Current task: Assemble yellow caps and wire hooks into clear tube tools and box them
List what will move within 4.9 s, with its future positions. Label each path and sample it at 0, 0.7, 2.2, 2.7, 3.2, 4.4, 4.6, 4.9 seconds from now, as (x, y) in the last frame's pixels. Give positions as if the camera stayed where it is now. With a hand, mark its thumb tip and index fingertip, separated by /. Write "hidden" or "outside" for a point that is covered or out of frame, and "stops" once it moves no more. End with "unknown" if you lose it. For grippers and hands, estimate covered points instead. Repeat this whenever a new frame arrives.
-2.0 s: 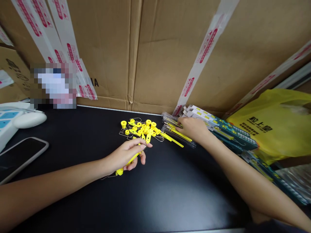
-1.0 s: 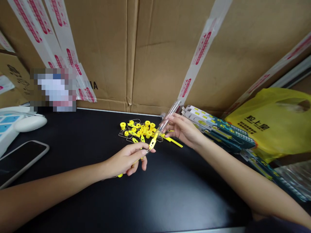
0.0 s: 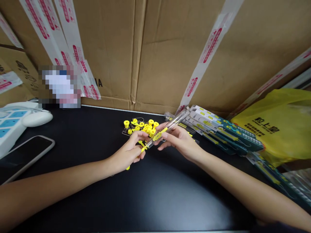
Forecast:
clear plastic tube: (168, 127) (171, 135) (183, 122) (176, 127) (175, 128) (178, 123) (176, 127) (175, 129)
yellow spring rod with end cap and wire hook: (147, 146) (157, 147) (180, 125) (177, 126) (176, 127) stops
left hand: (143, 149)/(147, 138) (152, 157)/(155, 134) (157, 152)/(153, 162) (157, 154)/(153, 162) (157, 154)/(154, 162) (155, 152)/(153, 161) (154, 151)/(153, 160) (154, 151)/(151, 158)
right hand: (161, 134)/(159, 131) (154, 155)/(150, 147) (163, 141)/(162, 136) (158, 151)/(157, 145) (156, 151)/(155, 146) (161, 137)/(163, 137) (158, 143)/(161, 142) (155, 146)/(159, 145)

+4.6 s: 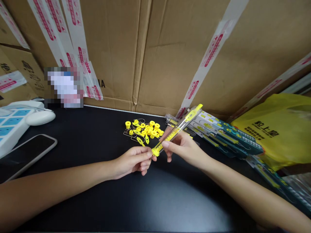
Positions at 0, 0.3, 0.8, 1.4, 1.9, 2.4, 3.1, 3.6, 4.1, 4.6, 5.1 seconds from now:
clear plastic tube: (178, 129) (176, 131) (179, 128) (177, 131) (175, 132) (174, 134) (172, 138) (147, 144) (144, 145) (135, 136) (135, 138)
yellow spring rod with end cap and wire hook: (177, 129) (177, 130) (177, 130) (179, 131) (177, 131) (175, 133) (176, 137) (150, 143) (146, 146) (137, 136) (136, 138)
left hand: (156, 152)/(155, 161) (155, 152)/(152, 159) (156, 153)/(158, 159) (157, 151)/(155, 162) (153, 154)/(155, 153) (153, 156)/(154, 151) (150, 144)/(144, 153) (132, 145)/(135, 143) (130, 143)/(125, 148) (122, 134)/(121, 138) (128, 143)/(127, 139)
right hand: (160, 144)/(162, 143) (157, 147)/(160, 146) (161, 141)/(165, 142) (159, 147)/(160, 146) (158, 148)/(158, 144) (155, 151)/(156, 147) (160, 148)/(156, 139) (156, 145)/(157, 142) (151, 151)/(152, 146) (156, 143)/(154, 134) (158, 137)/(160, 135)

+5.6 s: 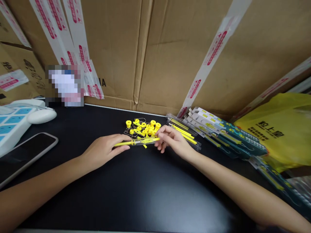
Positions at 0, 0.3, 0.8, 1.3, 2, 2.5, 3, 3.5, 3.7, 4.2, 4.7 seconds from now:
clear plastic tube: (133, 142) (129, 135) (127, 133) (130, 138) (132, 141) (132, 142) (133, 143) (132, 143) (132, 142) (132, 138) (131, 139)
yellow spring rod with end cap and wire hook: (134, 142) (130, 135) (128, 133) (131, 138) (134, 141) (133, 142) (134, 143) (133, 143) (133, 142) (133, 138) (132, 139)
left hand: (129, 147)/(131, 141) (126, 139)/(128, 136) (126, 137)/(127, 135) (127, 141)/(129, 139) (128, 144)/(131, 142) (129, 145)/(131, 142) (129, 146)/(131, 143) (130, 147)/(131, 143) (129, 145)/(131, 143) (128, 142)/(127, 141) (128, 142)/(127, 141)
right hand: (158, 134)/(158, 136) (155, 122)/(153, 120) (151, 123)/(151, 124) (160, 127)/(159, 128) (159, 137)/(159, 137) (156, 140)/(160, 138) (157, 140)/(162, 138) (158, 142)/(161, 139) (161, 136)/(161, 133) (161, 126)/(161, 123) (161, 125)/(162, 124)

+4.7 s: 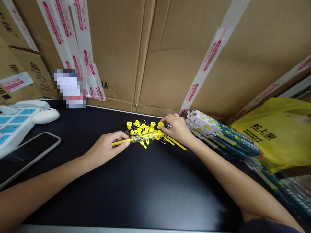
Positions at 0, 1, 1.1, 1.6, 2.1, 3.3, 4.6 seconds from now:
yellow plastic end cap: (161, 126) (162, 127) (163, 127) (161, 129) (159, 130) (159, 136) (154, 138)
right hand: (161, 126)/(162, 125) (164, 128)/(165, 124) (164, 128)/(165, 124) (163, 130)/(163, 125) (162, 129)/(162, 127) (158, 127)/(158, 144) (155, 133)/(157, 146)

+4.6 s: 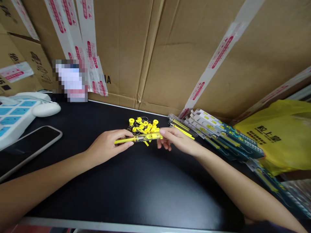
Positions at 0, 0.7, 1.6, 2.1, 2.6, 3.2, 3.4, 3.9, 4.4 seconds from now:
yellow plastic end cap: (157, 136) (157, 131) (162, 128) (161, 131) (163, 133) (162, 130) (161, 131) stops
left hand: (132, 143)/(133, 139) (133, 143)/(133, 138) (127, 129)/(133, 130) (115, 117)/(130, 128) (126, 125)/(130, 131) (131, 132)/(129, 133) stops
right hand: (159, 130)/(160, 144) (156, 134)/(156, 138) (160, 131)/(157, 126) (156, 135)/(155, 130) (154, 138)/(153, 131) (162, 131)/(164, 128) (161, 130)/(162, 129) (161, 129)/(161, 127) (161, 127)/(162, 129)

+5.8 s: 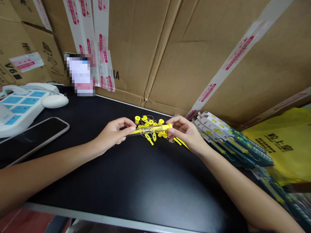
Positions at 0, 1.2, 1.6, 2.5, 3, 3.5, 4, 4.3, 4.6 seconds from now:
yellow plastic end cap: (167, 127) (168, 132) (166, 129) (167, 133) (166, 134) (166, 132) (169, 130) (165, 133) (167, 131)
left hand: (137, 128)/(134, 129) (139, 131)/(136, 130) (138, 130)/(135, 129) (139, 132)/(135, 131) (135, 124)/(136, 128) (133, 122)/(135, 122) (133, 122)/(133, 120) (128, 115)/(133, 118) (124, 112)/(130, 115)
right hand: (169, 130)/(168, 125) (170, 122)/(165, 135) (168, 127)/(170, 128) (169, 124)/(167, 140) (160, 138)/(158, 130) (161, 135)/(159, 130) (164, 134)/(166, 129) (160, 135)/(162, 133) (162, 132)/(164, 131)

